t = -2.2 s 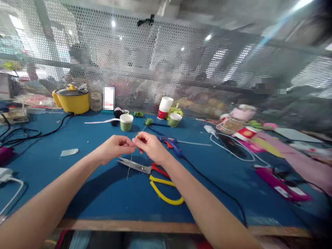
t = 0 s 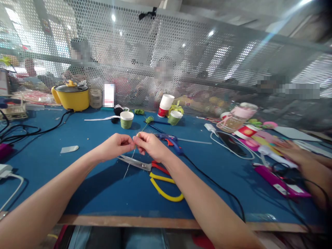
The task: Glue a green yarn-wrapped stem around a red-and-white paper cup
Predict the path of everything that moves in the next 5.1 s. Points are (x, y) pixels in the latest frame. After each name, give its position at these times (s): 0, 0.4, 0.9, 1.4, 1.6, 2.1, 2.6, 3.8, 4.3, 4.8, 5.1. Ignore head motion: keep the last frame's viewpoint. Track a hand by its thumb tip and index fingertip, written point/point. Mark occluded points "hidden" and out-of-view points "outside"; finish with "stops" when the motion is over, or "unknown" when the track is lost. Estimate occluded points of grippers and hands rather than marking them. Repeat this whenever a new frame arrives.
thin wire stem wrapped with green yarn: (134, 149) (133, 149) (133, 149) (134, 148) (133, 149) (133, 149) (134, 150) (131, 138) stops
left hand: (136, 146)/(131, 151) (136, 146)/(132, 150) (136, 146)/(132, 149) (136, 145)/(132, 149) (135, 146)/(131, 150) (136, 145)/(133, 150) (136, 146)/(133, 150) (133, 135)/(129, 140) (133, 135)/(129, 137) stops
right hand: (131, 137)/(138, 144) (131, 136)/(138, 143) (130, 138)/(140, 143) (133, 136)/(138, 143) (132, 137)/(138, 143) (131, 137)/(136, 142) (132, 137)/(138, 143) (131, 139)/(131, 143) (129, 139)/(132, 140) stops

